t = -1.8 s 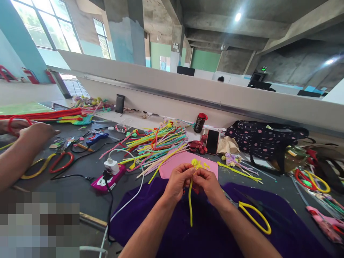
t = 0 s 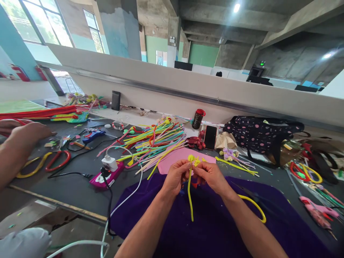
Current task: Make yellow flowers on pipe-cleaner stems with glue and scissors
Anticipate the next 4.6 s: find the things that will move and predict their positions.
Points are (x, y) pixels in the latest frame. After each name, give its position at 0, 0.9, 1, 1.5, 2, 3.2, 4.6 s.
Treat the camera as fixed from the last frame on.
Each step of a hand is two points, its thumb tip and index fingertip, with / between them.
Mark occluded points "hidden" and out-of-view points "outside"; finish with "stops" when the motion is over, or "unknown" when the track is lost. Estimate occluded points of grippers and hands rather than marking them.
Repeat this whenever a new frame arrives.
yellow pipe-cleaner stem with flower head: (189, 188) (190, 189) (190, 189) (190, 189) (189, 190) (190, 190) (185, 199)
small yellow pipe-cleaner petal: (196, 163) hidden hidden hidden hidden (204, 164) (209, 163)
left hand: (191, 164)/(191, 167) (194, 167)/(193, 168) (195, 167)/(193, 168) (195, 168)/(195, 169) (196, 169)/(195, 170) (196, 168)/(195, 171) (197, 174)/(197, 180)
right hand: (194, 169)/(195, 176) (198, 168)/(196, 165) (198, 168)/(196, 166) (197, 168)/(196, 167) (201, 173)/(199, 162) (202, 168)/(199, 159) (211, 164)/(216, 167)

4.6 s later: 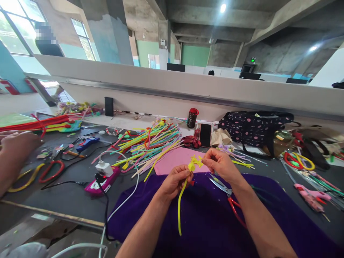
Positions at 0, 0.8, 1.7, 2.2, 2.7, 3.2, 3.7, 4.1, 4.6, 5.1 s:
yellow pipe-cleaner stem with flower head: (180, 196) (178, 197) (179, 196) (169, 195) (169, 192) (171, 190) (171, 191) (173, 191) (177, 192) (192, 186)
small yellow pipe-cleaner petal: (200, 159) (196, 164) (199, 164) (212, 158) (213, 157) hidden hidden hidden hidden hidden
left hand: (190, 171)/(190, 177) (192, 176)/(191, 177) (192, 173)/(191, 176) (182, 177)/(182, 179) (180, 168)/(180, 175) (183, 166)/(182, 172) (183, 164)/(184, 170) (186, 164)/(186, 171) (190, 167)/(190, 170) (202, 164)/(202, 165)
right hand: (203, 160)/(208, 163) (201, 168)/(198, 162) (204, 164)/(201, 160) (215, 149)/(212, 144) (213, 154)/(217, 157) (223, 162)/(225, 160) (213, 153)/(215, 158) (212, 164)/(211, 164) (221, 171)/(221, 170) (207, 170)/(206, 166)

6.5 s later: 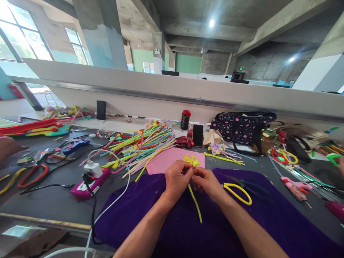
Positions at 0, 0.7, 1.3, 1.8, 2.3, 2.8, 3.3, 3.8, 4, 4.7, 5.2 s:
yellow pipe-cleaner stem with flower head: (192, 193) (196, 187) (197, 197) (193, 191) (176, 190) (188, 195) (185, 194) (186, 189) (192, 189) (173, 185) (179, 190)
left hand: (191, 169)/(191, 171) (193, 166)/(194, 170) (193, 168)/(190, 171) (187, 162)/(186, 165) (183, 160)/(181, 164) (197, 170)/(195, 173) (198, 171)/(197, 175) (193, 168)/(192, 172) (194, 168)/(194, 173) (175, 156)/(176, 163) (181, 163)/(181, 168)
right hand: (190, 177)/(190, 179) (194, 175)/(195, 178) (192, 175)/(192, 179) (188, 177)/(186, 184) (191, 184)/(191, 191) (200, 168)/(200, 171) (200, 168)/(200, 171) (192, 174)/(191, 175) (192, 175)/(191, 180) (191, 205)/(188, 209) (190, 161)/(189, 161)

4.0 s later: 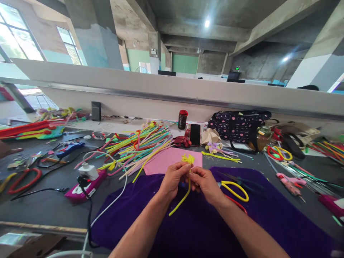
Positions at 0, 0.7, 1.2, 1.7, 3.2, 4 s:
yellow pipe-cleaner stem with flower head: (189, 188) (170, 185) (177, 189) (179, 188) stops
left hand: (191, 167)/(191, 172) (172, 156)/(173, 163) (178, 163)/(178, 168) stops
right hand: (189, 174)/(189, 179) (188, 204)/(186, 208) (188, 160)/(187, 161) (189, 156)/(188, 157) (192, 158)/(189, 160) (188, 155)/(187, 156)

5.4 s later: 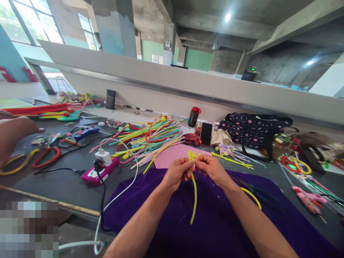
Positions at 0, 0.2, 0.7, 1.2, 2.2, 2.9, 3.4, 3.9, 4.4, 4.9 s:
yellow pipe-cleaner stem with flower head: (195, 187) (196, 189) (195, 188) (192, 188) (192, 191) (193, 192) (192, 194) (193, 193) (191, 193) (192, 191)
small yellow pipe-cleaner petal: hidden hidden hidden (199, 159) (195, 164) (196, 166) (195, 162) (196, 166) (195, 163) hidden
right hand: (196, 163)/(196, 166) (197, 163)/(196, 166) (196, 166)/(195, 167) (199, 162)/(197, 158) (197, 166)/(197, 166) (198, 166)/(198, 167) (199, 160)/(196, 162) (198, 165)/(199, 169) (197, 163)/(198, 166) (200, 164)/(201, 167)

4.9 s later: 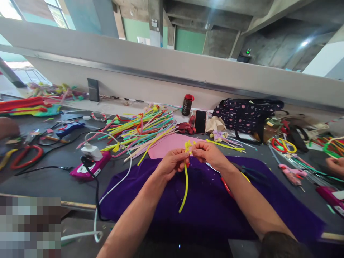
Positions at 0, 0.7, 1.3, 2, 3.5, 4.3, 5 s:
yellow pipe-cleaner stem with flower head: (187, 177) (194, 176) (194, 177) (196, 178) (184, 175) (184, 173) (181, 170)
left hand: (189, 154)/(189, 158) (190, 153)/(193, 153) (195, 157)/(193, 159) (196, 158)/(196, 163) (187, 152)/(185, 155) (188, 152)/(185, 155) (183, 149)/(181, 153)
right hand: (193, 152)/(194, 154) (202, 164)/(200, 165) (203, 159)/(202, 161) (199, 157)/(197, 159) (216, 163)/(214, 162) (219, 151)/(217, 153) (224, 156)/(224, 161)

